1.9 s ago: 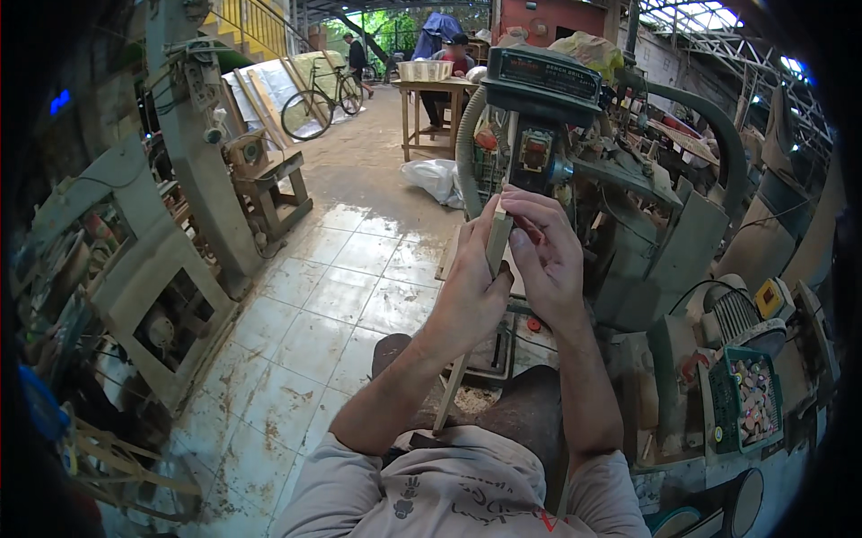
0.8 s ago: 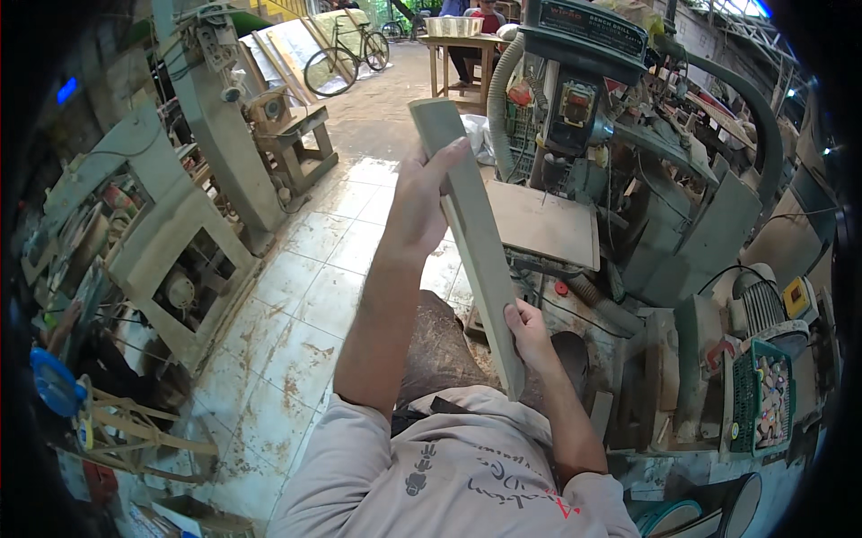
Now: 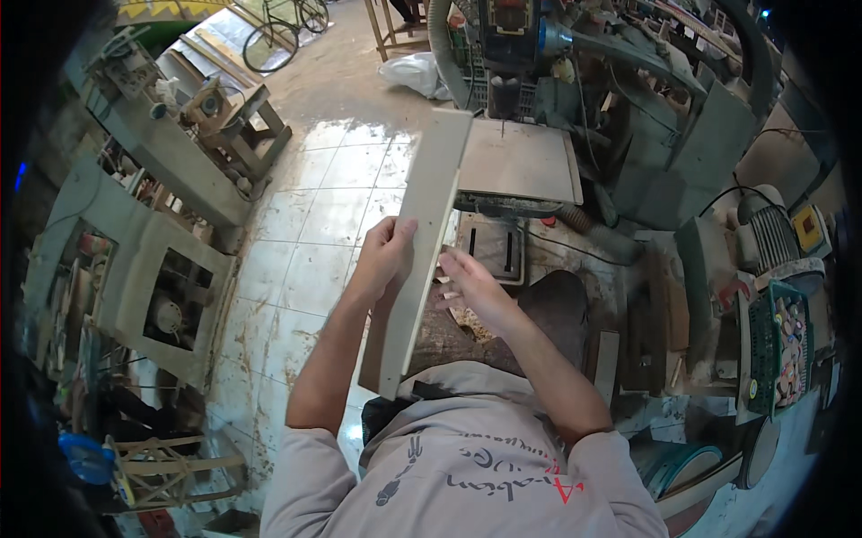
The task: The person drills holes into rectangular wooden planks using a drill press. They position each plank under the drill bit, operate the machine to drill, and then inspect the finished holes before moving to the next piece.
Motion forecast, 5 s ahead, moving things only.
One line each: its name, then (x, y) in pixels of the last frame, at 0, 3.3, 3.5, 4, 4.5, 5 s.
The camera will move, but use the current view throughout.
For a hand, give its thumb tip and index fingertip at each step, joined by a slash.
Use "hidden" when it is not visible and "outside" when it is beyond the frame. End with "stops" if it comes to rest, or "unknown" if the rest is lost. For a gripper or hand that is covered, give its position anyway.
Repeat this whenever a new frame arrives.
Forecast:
thin wooden drilling template with edge strips: (419, 249) (434, 186) (435, 187) (433, 187) (436, 186) (447, 196)
rectangular wooden plank: (436, 258) (445, 198) (445, 199) (444, 199) (443, 199) (458, 206)
drill press feed lever with black grip: hidden hidden hidden (634, 114) (616, 6) hidden
left hand: (411, 218)/(418, 226) (403, 225)/(428, 189) (401, 226)/(427, 190) (401, 226)/(426, 191) (406, 225)/(428, 190) (446, 235)/(441, 197)

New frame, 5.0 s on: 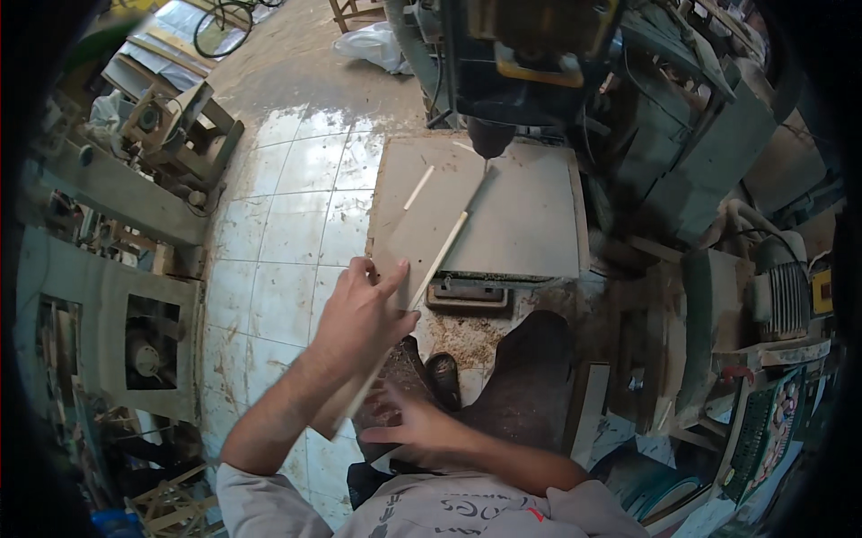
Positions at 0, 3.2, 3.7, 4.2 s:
thin wooden drilling template with edge strips: (408, 266) (501, 201) (503, 203) hidden
rectangular wooden plank: (423, 280) (499, 217) (500, 218) hidden
left hand: (410, 322)/(400, 267) (476, 223)/(462, 181) (478, 222)/(462, 180) unknown

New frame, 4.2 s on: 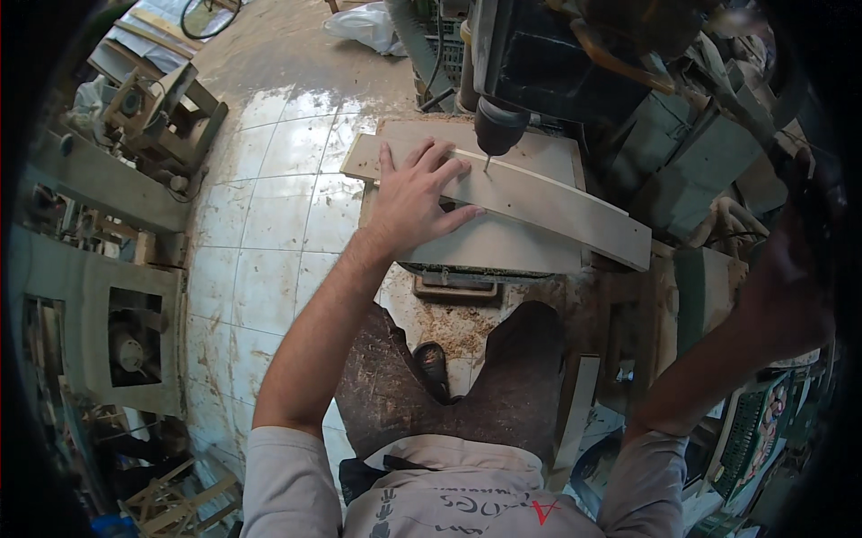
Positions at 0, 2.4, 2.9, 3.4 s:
drill press feed lever with black grip: (801, 182) hidden hidden (766, 176)

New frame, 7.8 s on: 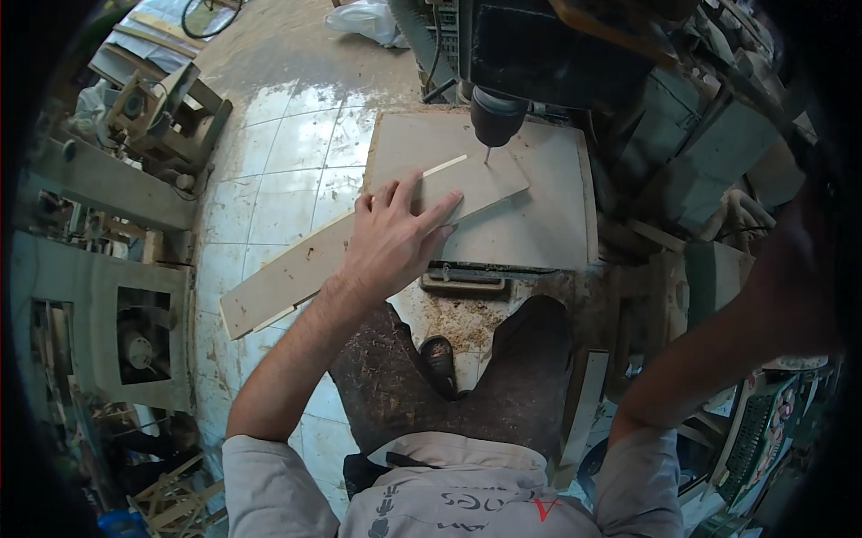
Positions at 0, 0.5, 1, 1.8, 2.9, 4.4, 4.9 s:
thin wooden drilling template with edge strips: (364, 242) (359, 242) (365, 233) (453, 348) (394, 417) (327, 355) (305, 342)
rectangular wooden plank: hidden hidden hidden (475, 354) (422, 425) (694, 467) (694, 443)
left hand: (439, 231)/(455, 197) (436, 233)/(453, 197) (445, 226)/(459, 193) (475, 366)/(483, 291) (414, 426)/(403, 345) (291, 365)/(279, 289) (278, 359)/(282, 292)

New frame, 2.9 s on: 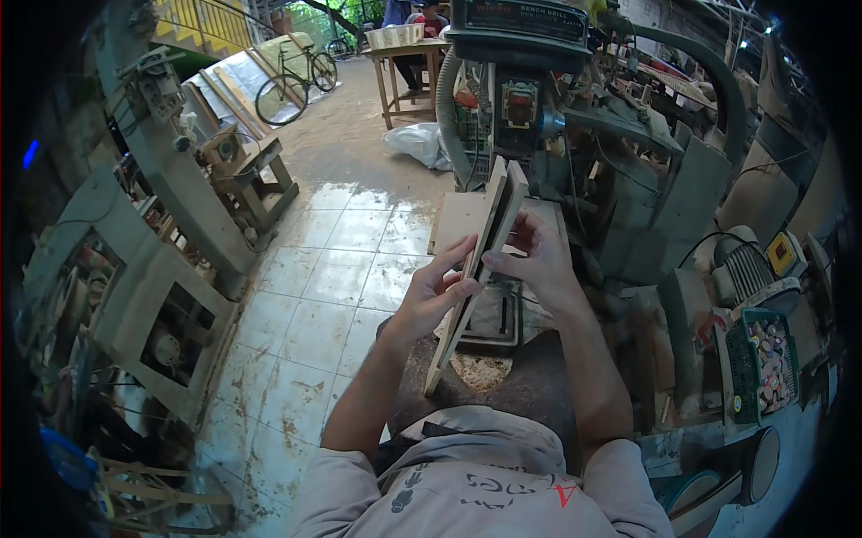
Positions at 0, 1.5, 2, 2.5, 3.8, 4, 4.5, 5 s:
thin wooden drilling template with edge strips: (465, 272) (420, 272) (410, 261) (396, 290) (401, 312) (394, 312) (397, 310) (382, 310)
rectangular wooden plank: (478, 278) (677, 346) (676, 348) (624, 425) (596, 431) stops
left hand: (473, 284)/(472, 236) (406, 259)/(408, 227) (398, 257)/(406, 233) (334, 240)/(371, 211) (362, 244)/(373, 215) (354, 246)/(367, 218) (359, 247)/(369, 217) (338, 247)/(352, 221)
right hand: (484, 259)/(493, 215) (649, 335)/(692, 360) (657, 345)/(692, 362) (648, 451)/(656, 453) (575, 475)/(596, 462) (574, 478)/(593, 466) (571, 480)/(602, 469) (579, 400)/(616, 391)

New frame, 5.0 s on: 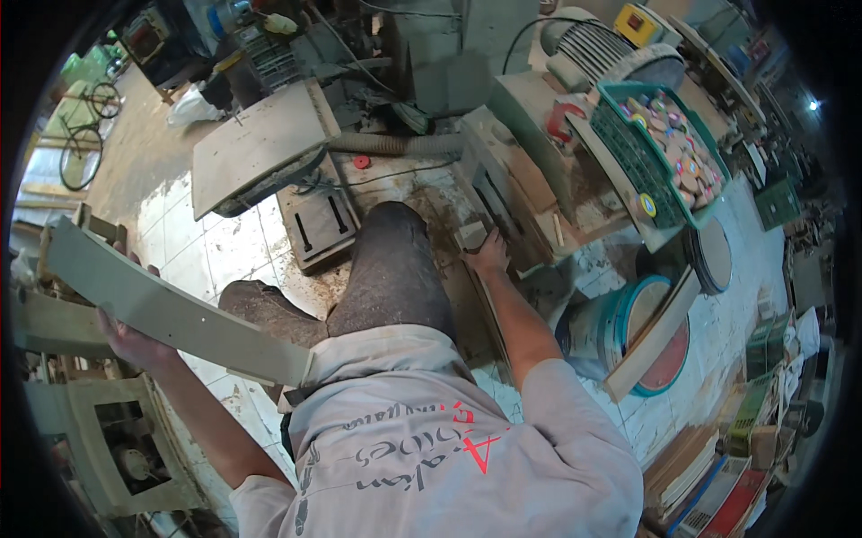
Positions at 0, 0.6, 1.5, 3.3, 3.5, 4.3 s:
thin wooden drilling template with edge strips: (175, 317) (181, 309) (176, 328) (171, 331) (206, 324) (273, 319)
rectangular wooden plank: (490, 282) (489, 283) (494, 287) (502, 302) stops
rectangular wooden plank: (655, 335) (655, 335) (655, 335) (717, 258) (679, 223) (483, 185)
left hand: (100, 302)/(105, 262) (111, 292)/(119, 260) (99, 312)/(101, 287) (94, 323)/(99, 283) (132, 352)/(131, 316) (208, 350)/(218, 343)
right hand: (461, 257)/(497, 229) (460, 261)/(488, 237) (508, 359)/(531, 339) (707, 315)/(679, 269) (679, 292)/(634, 252) (536, 221)/(462, 219)

